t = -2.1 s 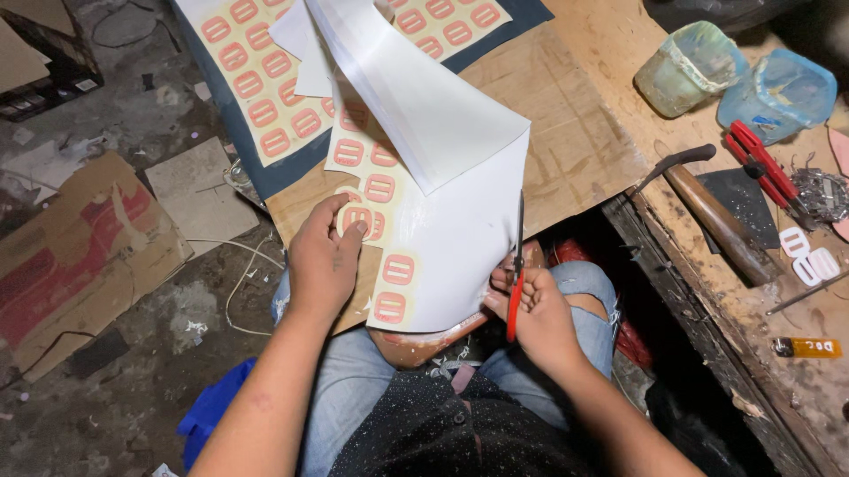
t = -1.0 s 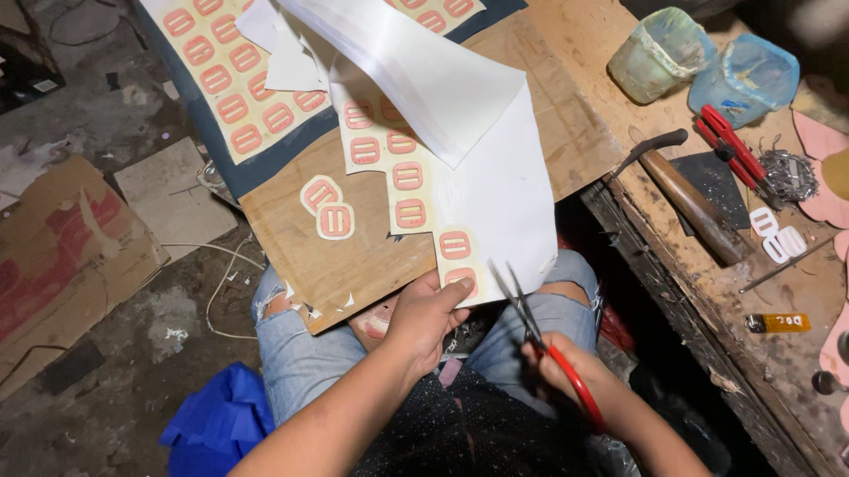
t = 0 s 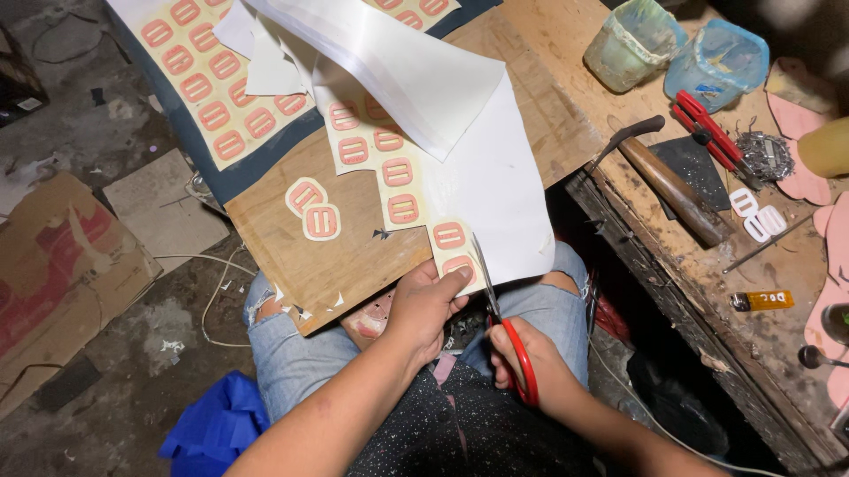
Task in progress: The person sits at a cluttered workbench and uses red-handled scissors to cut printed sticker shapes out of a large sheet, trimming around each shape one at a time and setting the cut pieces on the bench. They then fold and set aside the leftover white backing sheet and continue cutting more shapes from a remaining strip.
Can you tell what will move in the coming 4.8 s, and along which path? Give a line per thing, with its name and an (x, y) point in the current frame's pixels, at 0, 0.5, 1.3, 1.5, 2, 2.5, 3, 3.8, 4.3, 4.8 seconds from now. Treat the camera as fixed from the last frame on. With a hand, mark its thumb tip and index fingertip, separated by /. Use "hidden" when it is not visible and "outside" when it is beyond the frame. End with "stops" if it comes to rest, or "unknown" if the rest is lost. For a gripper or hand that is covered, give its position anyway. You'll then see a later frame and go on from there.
red-handled scissors: (501, 322) (497, 310) (489, 310) (499, 295) (491, 267) (491, 262) (481, 292) (443, 305) (444, 307) (437, 307)
large white sheet with printed shapes: (448, 148) (452, 151) (449, 158) (447, 164) (439, 170) stops
cut-out pink buckle shape: hidden hidden hidden hidden hidden (405, 292) (360, 260) (376, 267) (372, 271) (377, 279)
cut-out pink buckle shape: hidden hidden hidden hidden hidden hidden (393, 262) (401, 235) (388, 244) (388, 244)
left hand: (467, 269)/(471, 263) (472, 277)/(476, 274) (448, 245)/(458, 240) (439, 258)/(449, 249) (420, 271)/(433, 264) (413, 278)/(432, 268) (364, 250)/(353, 241) (374, 262)/(371, 249) (370, 263)/(365, 252) (381, 276)/(377, 262)
right hand: (496, 331)/(488, 341) (493, 318)/(489, 336) (494, 316)/(475, 331) (501, 295)/(490, 315) (493, 283)/(502, 293) (500, 283)/(516, 281) (499, 293)/(462, 312) (446, 331)/(440, 329) (444, 324)/(453, 335) (435, 323)/(425, 320)

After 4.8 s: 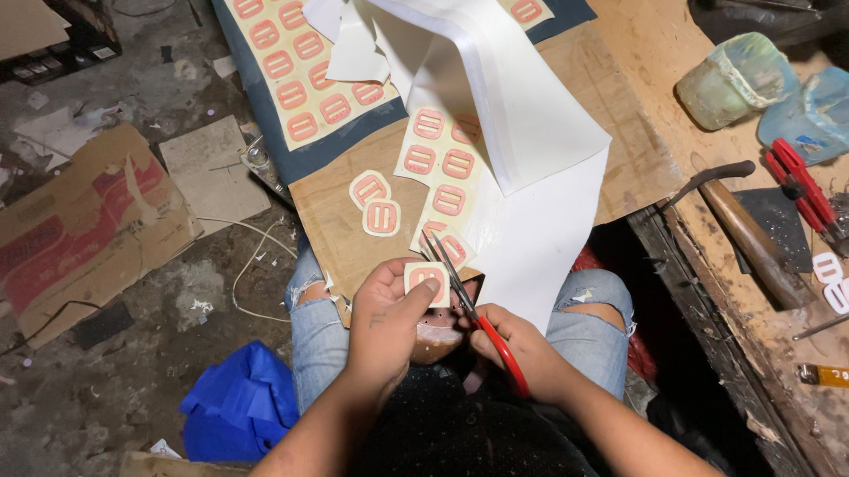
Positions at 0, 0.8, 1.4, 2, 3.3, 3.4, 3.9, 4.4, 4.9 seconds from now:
red-handled scissors: (478, 319) (521, 346) (520, 346) (530, 352) (529, 356) (526, 355) (530, 355) (545, 346) (521, 339)
cut-out pink buckle shape: (426, 284) (458, 294) (475, 305) (479, 314) (476, 313) (477, 313) (471, 314) (426, 255) (392, 221)
left hand: (431, 281)/(427, 266) (462, 293)/(455, 272) (480, 304)/(491, 297) (485, 313)/(488, 304) (483, 317)/(493, 303) (484, 314)/(492, 301) (477, 316)/(488, 312) (434, 258)/(428, 230) (455, 277)/(437, 233)
right hand: (475, 336)/(462, 330) (515, 359)/(506, 358) (516, 365)/(500, 352) (526, 372)/(509, 356) (523, 375)/(507, 358) (521, 374)/(505, 356) (529, 381)/(516, 365) (539, 362)/(532, 362) (516, 355)/(510, 355)

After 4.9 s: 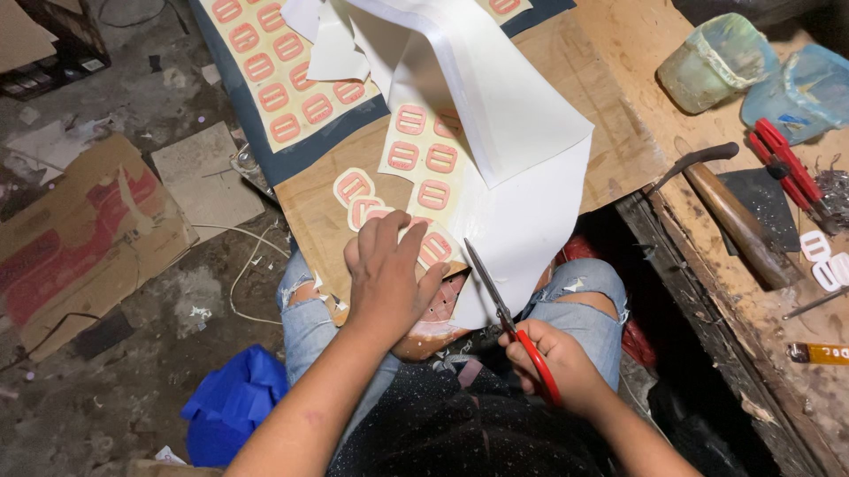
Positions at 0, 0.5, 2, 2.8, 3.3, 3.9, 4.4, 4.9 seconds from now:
red-handled scissors: (515, 331) (545, 286) (507, 335) (524, 349) (514, 343) (516, 339) (533, 352) (519, 347)
cut-out pink buckle shape: (435, 250) (491, 320) (458, 294) (448, 307) (456, 285) (464, 299) (460, 308) (468, 313)
left hand: (443, 272)/(423, 228) (486, 324)/(482, 303) (459, 286)/(475, 288) (456, 306)/(462, 309) (459, 283)/(467, 270) (465, 299)/(481, 289) (459, 313)/(474, 309) (469, 314)/(469, 295)
right hand: (510, 347)/(505, 348) (509, 326)/(513, 301) (506, 350)/(486, 339) (524, 379)/(523, 366) (515, 360)/(493, 347) (515, 355)/(498, 345) (535, 377)/(527, 368) (513, 369)/(501, 349)

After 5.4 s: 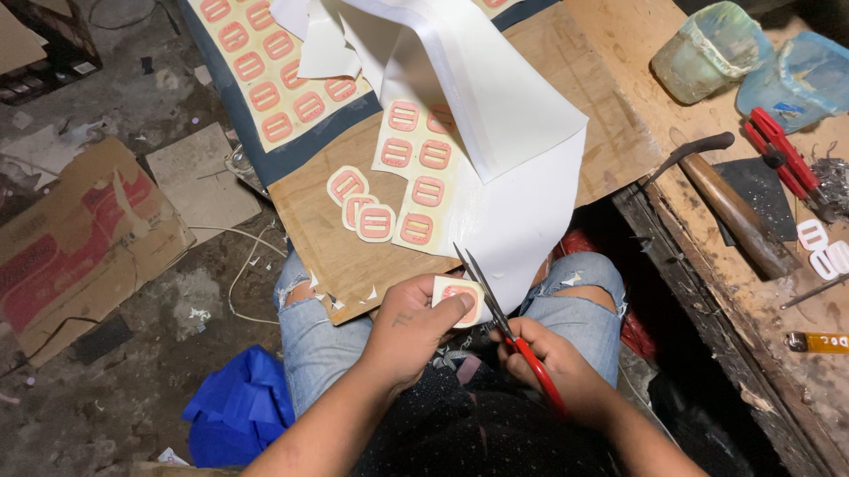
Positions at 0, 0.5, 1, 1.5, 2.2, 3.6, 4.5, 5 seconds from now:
red-handled scissors: (512, 341) (516, 340) (524, 346) (511, 340) (527, 347) (518, 332) (669, 245) (701, 296)
large white sheet with printed shapes: (490, 168) (490, 168) (490, 168) (490, 168) (490, 168) (490, 168) (544, 146) (602, 172)
cut-out pink buckle shape: (458, 301) (459, 300) (460, 307) (461, 305) (452, 311) (373, 219) (365, 223) (365, 223)
left hand: (468, 298)/(476, 297) (466, 297)/(477, 296) (470, 308)/(472, 290) (468, 304)/(476, 287) (460, 314)/(469, 317) (377, 224)/(366, 191) (436, 256)/(431, 230) (486, 174)/(498, 179)
right hand: (505, 360)/(491, 339) (515, 362)/(499, 345) (523, 370)/(507, 350) (505, 361)/(493, 340) (533, 380)/(527, 367) (515, 349)/(499, 340) (626, 260)/(653, 244) (665, 337)/(660, 292)

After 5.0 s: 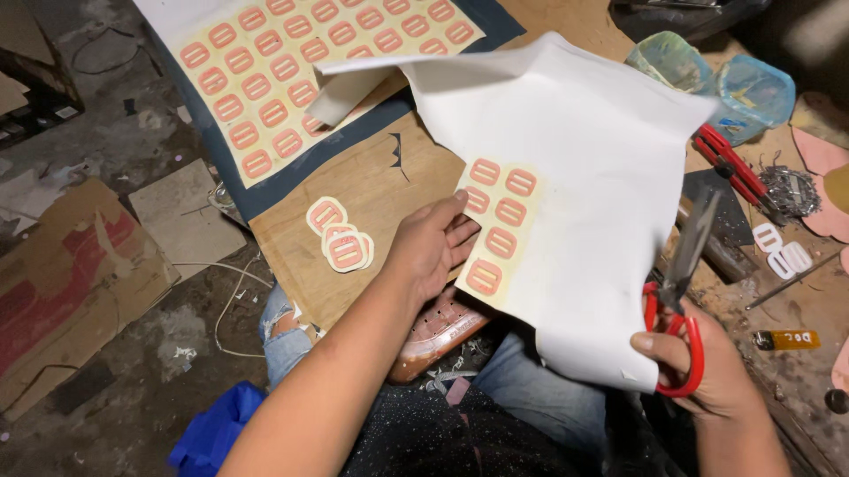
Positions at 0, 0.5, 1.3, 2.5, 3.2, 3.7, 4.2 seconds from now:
red-handled scissors: (673, 302) (646, 297) (512, 337) (501, 313) (501, 323) stops
large white sheet with printed shapes: (564, 192) (564, 197) (566, 195) (566, 199) (561, 211) stops
left hand: (461, 198)/(473, 202) (467, 227)/(462, 220) (484, 241)/(485, 230) (481, 257)/(484, 246) (474, 241)/(480, 224) (470, 241)/(470, 211) (473, 226)/(468, 203)
right hand: (643, 344)/(635, 301) (644, 324)/(665, 299) (522, 342)/(495, 359) (500, 321)/(484, 335) (498, 333)/(484, 345) stops

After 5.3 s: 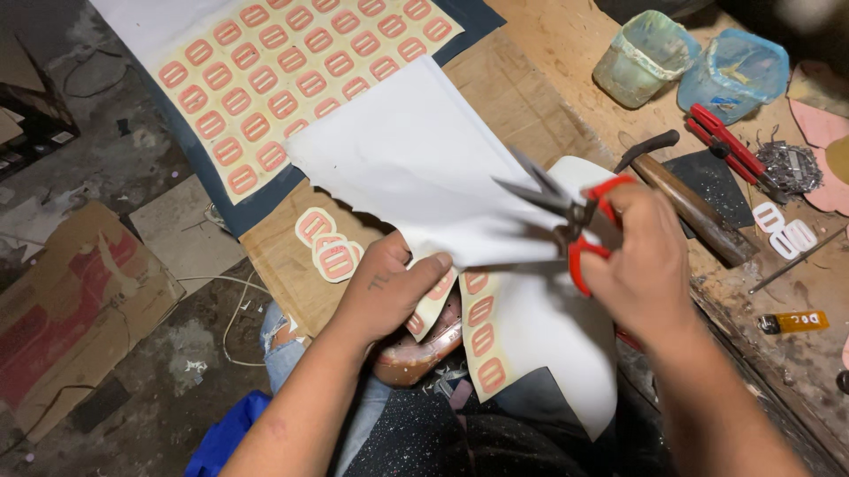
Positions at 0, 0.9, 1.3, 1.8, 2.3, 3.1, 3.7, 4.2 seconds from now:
red-handled scissors: (581, 217) (493, 118) outside (512, 330) (474, 297) (495, 292) (480, 286) (486, 275)
large white sheet with printed shapes: (471, 219) (485, 228) (456, 170) (443, 197) (434, 200) (429, 198) (427, 206) (427, 208)
strip with two pink printed shapes: hidden hidden (418, 266) (393, 274) (399, 282) (389, 287) (373, 297) (367, 287)
left hand: (445, 261)/(453, 250) (462, 286)/(433, 282) (432, 246)/(433, 235) (409, 253)/(414, 228) (413, 263)/(428, 248) (403, 274)/(419, 259) (388, 281)/(385, 240) (379, 280)/(374, 244)
right hand: (576, 237)/(604, 201) (517, 150)/(524, 115) (474, 29)/outside (515, 348)/(497, 350) (478, 309)/(459, 316) (500, 315)/(502, 317) (491, 316)/(502, 311) (503, 298)/(501, 298)

